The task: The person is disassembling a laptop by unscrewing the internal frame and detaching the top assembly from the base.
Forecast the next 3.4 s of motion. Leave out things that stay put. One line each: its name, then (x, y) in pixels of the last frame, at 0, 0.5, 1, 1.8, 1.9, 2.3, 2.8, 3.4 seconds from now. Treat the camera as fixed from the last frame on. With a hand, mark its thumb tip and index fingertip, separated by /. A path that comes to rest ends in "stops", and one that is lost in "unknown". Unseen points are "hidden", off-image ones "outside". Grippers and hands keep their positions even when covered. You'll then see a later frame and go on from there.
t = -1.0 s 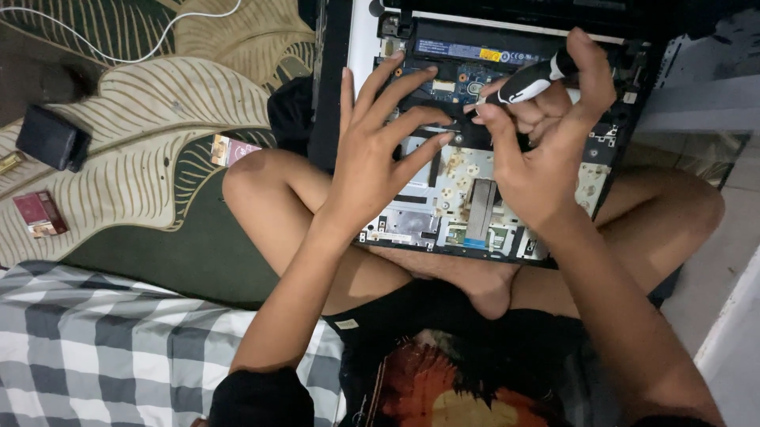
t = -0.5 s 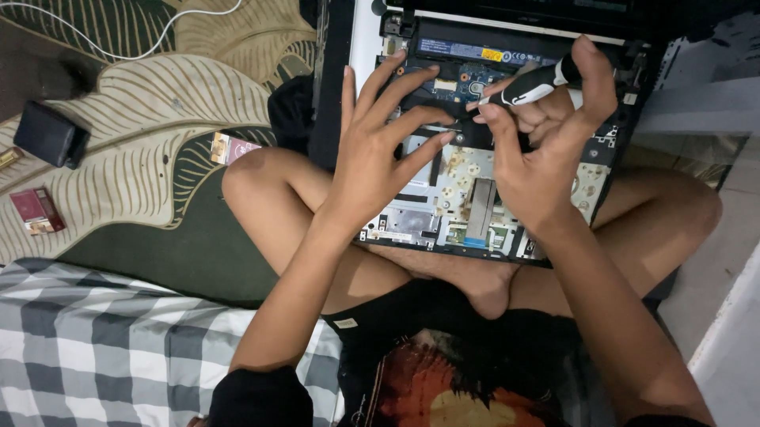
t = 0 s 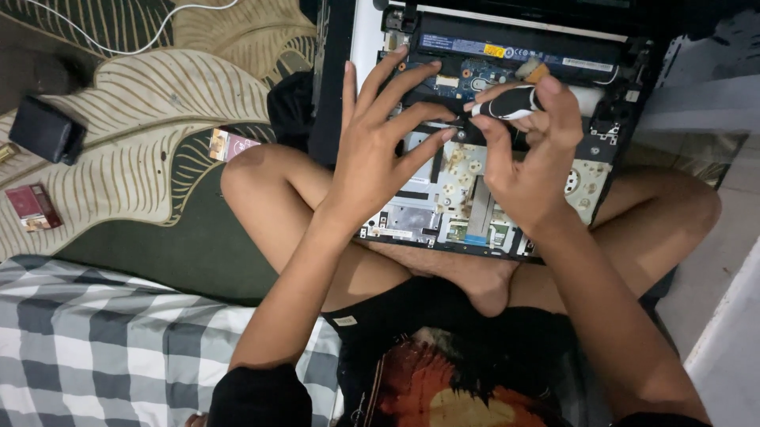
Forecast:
black and white screwdriver: (511, 104) (552, 72) (549, 71) (548, 71) (559, 77) (514, 193) (376, 273) outside
left hand: (453, 129)/(453, 122) (458, 137)/(450, 110) (461, 137)/(456, 112) (458, 139)/(454, 113) (451, 135)/(456, 112) (429, 226)/(445, 162) (338, 268)/(361, 232) outside
right hand: (488, 112)/(543, 88) (515, 82)/(617, 32) (510, 85)/(607, 29) (512, 88)/(614, 34) (519, 87)/(626, 33) (509, 225)/(521, 179) (468, 308)/(469, 297) (582, 306)/(569, 296)

